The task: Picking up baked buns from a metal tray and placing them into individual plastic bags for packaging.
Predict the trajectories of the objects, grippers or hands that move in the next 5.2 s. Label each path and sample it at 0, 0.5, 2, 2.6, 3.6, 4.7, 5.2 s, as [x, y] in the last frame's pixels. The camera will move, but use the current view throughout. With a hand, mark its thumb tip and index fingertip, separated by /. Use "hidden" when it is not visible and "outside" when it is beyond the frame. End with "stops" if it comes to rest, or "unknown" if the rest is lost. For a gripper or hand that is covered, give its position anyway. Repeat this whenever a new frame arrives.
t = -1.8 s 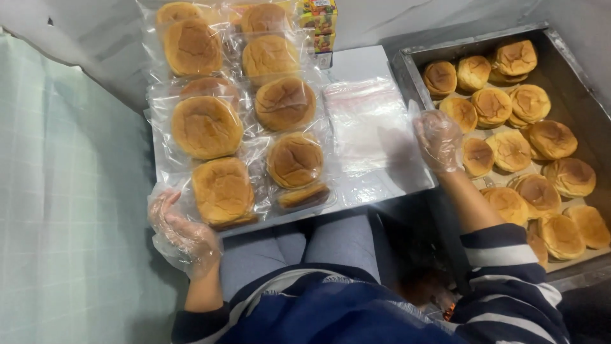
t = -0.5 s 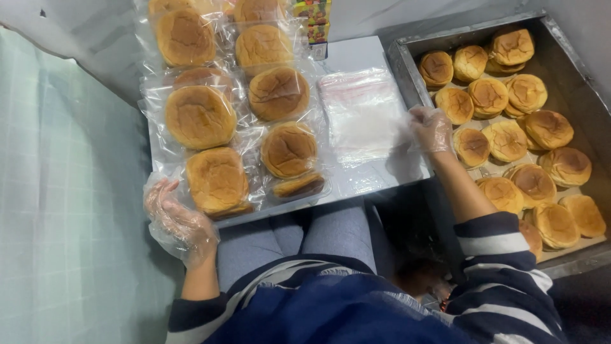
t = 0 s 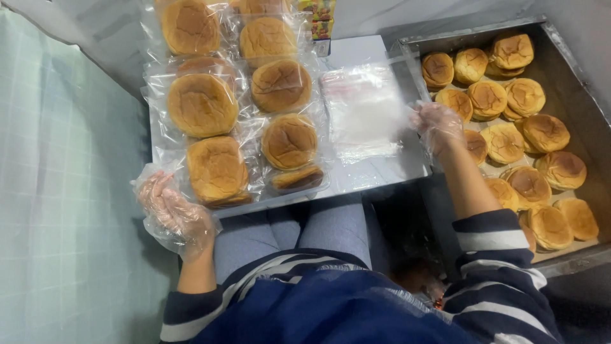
clear plastic bag: [372, 110] [374, 106] [363, 156] [367, 158] [362, 163] [364, 172] [365, 172]
left hand: [162, 193]/[173, 179] [300, 168]/[297, 148] [334, 148]/[348, 138] [329, 144]/[345, 135] [306, 140]/[329, 133] [331, 135]/[348, 113] [318, 118]/[332, 124]
right hand: [419, 108]/[417, 104] [404, 112]/[407, 108] [385, 130]/[390, 127] [379, 128]/[383, 129] [401, 134]/[365, 134] [397, 141]/[358, 151] [414, 121]/[367, 116]

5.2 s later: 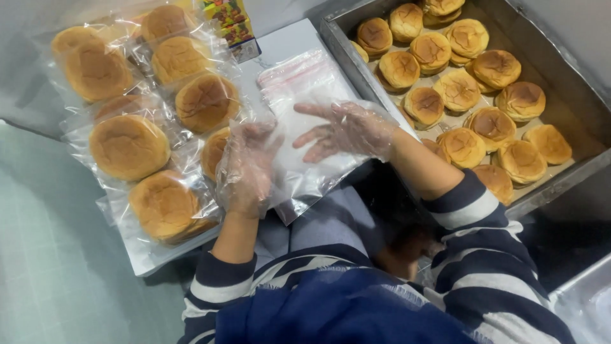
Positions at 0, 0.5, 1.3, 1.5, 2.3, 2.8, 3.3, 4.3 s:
round golden bun: [491, 126] [491, 126] [491, 126] [491, 126] [499, 104] [501, 112] [498, 111] [512, 106]
left hand: [242, 129]/[259, 131] [242, 127]/[253, 131] [248, 132]/[259, 136] [250, 132]/[263, 134] [248, 133]/[263, 138] [251, 136]/[262, 139] [250, 133]/[262, 137] [252, 138]/[260, 136]
right hand: [334, 105]/[294, 112] [382, 38]/[364, 62] [534, 124]/[544, 125] [521, 134]/[526, 125] [488, 104]/[505, 112] [531, 96]/[537, 100] [536, 81]/[507, 97] [508, 107]/[531, 94]

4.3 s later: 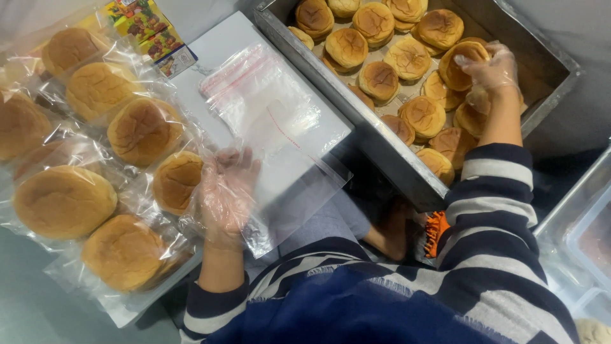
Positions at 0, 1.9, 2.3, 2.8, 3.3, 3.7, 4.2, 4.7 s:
round golden bun: [464, 64] [445, 73] [448, 72] [454, 60] [350, 49] [299, 103] [282, 120] [268, 146]
clear plastic bag: [281, 184] [282, 183] [281, 183] [279, 181] [265, 174] [274, 161] [285, 136] [275, 153]
left hand: [209, 157]/[217, 154] [207, 156]/[214, 148] [206, 156]/[214, 150] [208, 156]/[217, 160] [178, 159]/[194, 158] [177, 150]/[198, 147] [240, 159]/[257, 141] [254, 152]/[255, 147]
right hand: [460, 67]/[480, 49] [472, 85]/[471, 68] [468, 86]/[466, 49] [467, 50]/[469, 47] [370, 38]/[366, 23] [311, 78]/[307, 68] [301, 95]/[294, 82] [300, 92]/[289, 88]

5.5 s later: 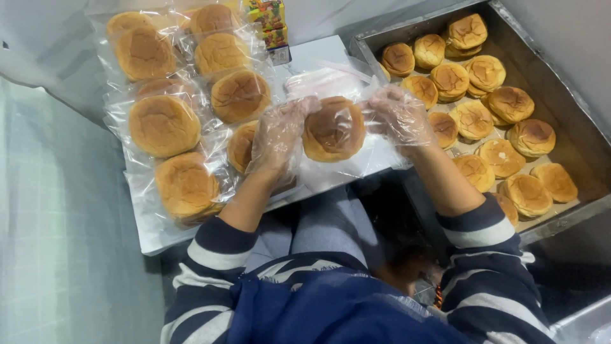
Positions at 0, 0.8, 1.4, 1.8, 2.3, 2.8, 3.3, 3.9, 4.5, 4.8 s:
round golden bun: [333, 129] [352, 124] [348, 124] [353, 122] [346, 122] [364, 135] [355, 140] [376, 128] [364, 130] [362, 131]
clear plastic bag: [334, 131] [344, 120] [340, 117] [345, 116] [342, 122] [361, 134] [355, 140] [371, 128] [357, 130] [356, 132]
left hand: [310, 101]/[312, 105] [298, 101]/[301, 98] [284, 109]/[287, 102] [290, 113]/[297, 99] [286, 112]/[290, 114] [312, 124]/[320, 116] [302, 116]/[315, 109] [316, 143]/[318, 148] [302, 118]/[305, 109] [299, 120]/[306, 120]
right hand: [367, 99]/[374, 99] [385, 94]/[394, 91] [391, 107]/[380, 79] [393, 95]/[390, 83] [388, 92]/[388, 99] [388, 90]/[385, 98] [376, 97]/[372, 106] [409, 81]/[404, 93] [390, 90]/[390, 100] [381, 97]/[387, 108]

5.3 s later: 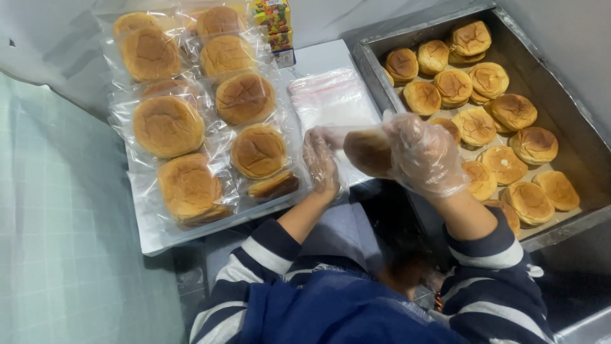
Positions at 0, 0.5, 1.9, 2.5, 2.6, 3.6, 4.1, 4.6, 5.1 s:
round golden bun: [369, 152] [366, 151] [365, 149] [335, 164] [333, 161] [340, 167] [352, 134] [328, 124] [337, 127]
clear plastic bag: [363, 150] [361, 149] [362, 149] [338, 162] [336, 160] [338, 167] [349, 134] [328, 122] [335, 126]
left hand: [321, 139]/[319, 132] [310, 128]/[306, 127] [300, 126]/[318, 134] [289, 135]/[295, 143] [289, 138]/[298, 145] [272, 161]/[288, 164] [119, 227]/[140, 224] [133, 210]/[132, 202] [236, 156]/[226, 144]
right hand: [401, 126]/[408, 126] [385, 136]/[390, 142] [397, 108]/[398, 117] [380, 119]/[374, 136] [377, 118]/[370, 128] [361, 118]/[359, 136] [381, 88]/[373, 94] [353, 93]/[345, 101] [362, 106]/[358, 110]

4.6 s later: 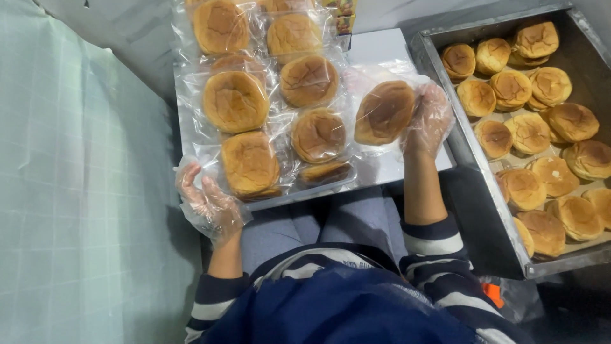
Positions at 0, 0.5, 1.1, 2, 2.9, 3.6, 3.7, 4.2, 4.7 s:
round golden bun: [386, 113] [391, 117] [397, 82] [318, 102] [314, 108] stops
clear plastic bag: [386, 111] [389, 116] [397, 78] [318, 101] [314, 107] stops
left hand: [203, 178]/[201, 170] [307, 135]/[296, 123] [331, 142]/[313, 121] [333, 146]/[327, 121] [184, 174]/[177, 154] [190, 191]/[185, 166] [192, 188]/[188, 167] [196, 188]/[192, 171] [197, 186]/[185, 170]
right hand: [424, 84]/[412, 91] [427, 98]/[420, 102] [443, 72]/[434, 74] [344, 75]/[345, 87] [406, 123]/[404, 123] [391, 130]/[391, 132] [388, 130]/[390, 132] [386, 131]/[387, 134] [388, 124]/[395, 123]

